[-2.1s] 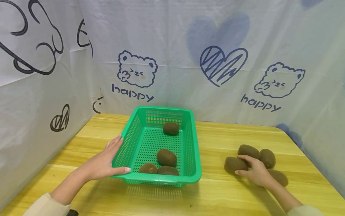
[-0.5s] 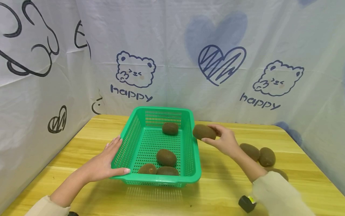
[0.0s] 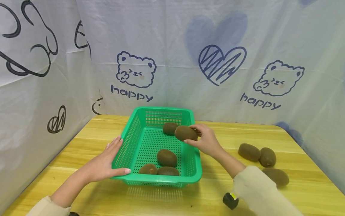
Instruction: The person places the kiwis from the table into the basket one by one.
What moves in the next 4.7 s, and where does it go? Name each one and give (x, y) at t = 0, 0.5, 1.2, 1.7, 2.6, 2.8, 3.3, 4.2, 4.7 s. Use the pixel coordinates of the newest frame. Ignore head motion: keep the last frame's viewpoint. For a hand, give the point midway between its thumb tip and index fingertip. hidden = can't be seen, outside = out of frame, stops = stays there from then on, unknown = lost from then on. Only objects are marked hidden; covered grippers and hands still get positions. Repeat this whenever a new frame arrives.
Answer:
brown kiwi: (186, 134) (177, 140) (170, 141) stops
right hand: (185, 134) (176, 140) (192, 134) (209, 139) (234, 153) (239, 155) (257, 158) (270, 170) (269, 170)

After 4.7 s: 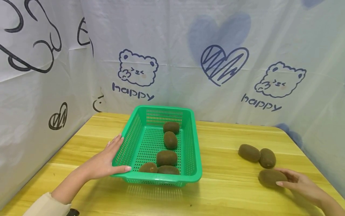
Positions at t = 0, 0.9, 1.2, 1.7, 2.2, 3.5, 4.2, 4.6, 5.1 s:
brown kiwi: (272, 178) (257, 171) (249, 163) (236, 148) (217, 136) (155, 149) (144, 145) stops
right hand: (268, 171) (254, 164) (246, 158) (234, 144) (216, 134) (156, 144) (169, 137) (185, 135) (206, 135)

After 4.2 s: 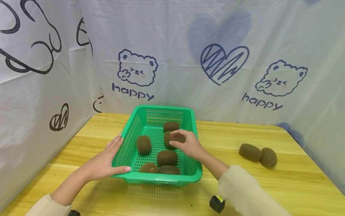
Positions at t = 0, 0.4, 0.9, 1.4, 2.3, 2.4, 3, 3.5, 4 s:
brown kiwi: (250, 152) (250, 152) (250, 152) (250, 152) (250, 152) (250, 152) (249, 151) (241, 154) (241, 154)
right hand: (169, 137) (185, 135) (206, 135) (224, 140) (243, 144) (244, 145) (242, 146) (236, 150) (235, 149)

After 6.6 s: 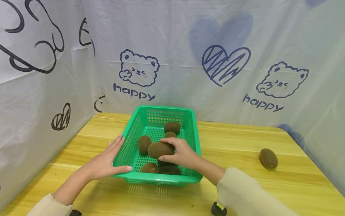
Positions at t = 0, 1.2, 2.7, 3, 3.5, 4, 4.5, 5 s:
brown kiwi: (161, 151) (148, 155) stops
right hand: (159, 148) (170, 139) (224, 134) (233, 136) (246, 139) (260, 143) (266, 150) (266, 154)

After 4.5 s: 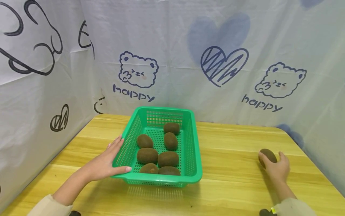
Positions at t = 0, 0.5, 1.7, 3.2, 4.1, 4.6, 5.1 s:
brown kiwi: (267, 157) (268, 158) (266, 152) (232, 140) (191, 138) (177, 140) (177, 143)
right hand: (265, 150) (265, 154) (263, 148) (229, 136) (189, 136) (176, 137) (176, 141)

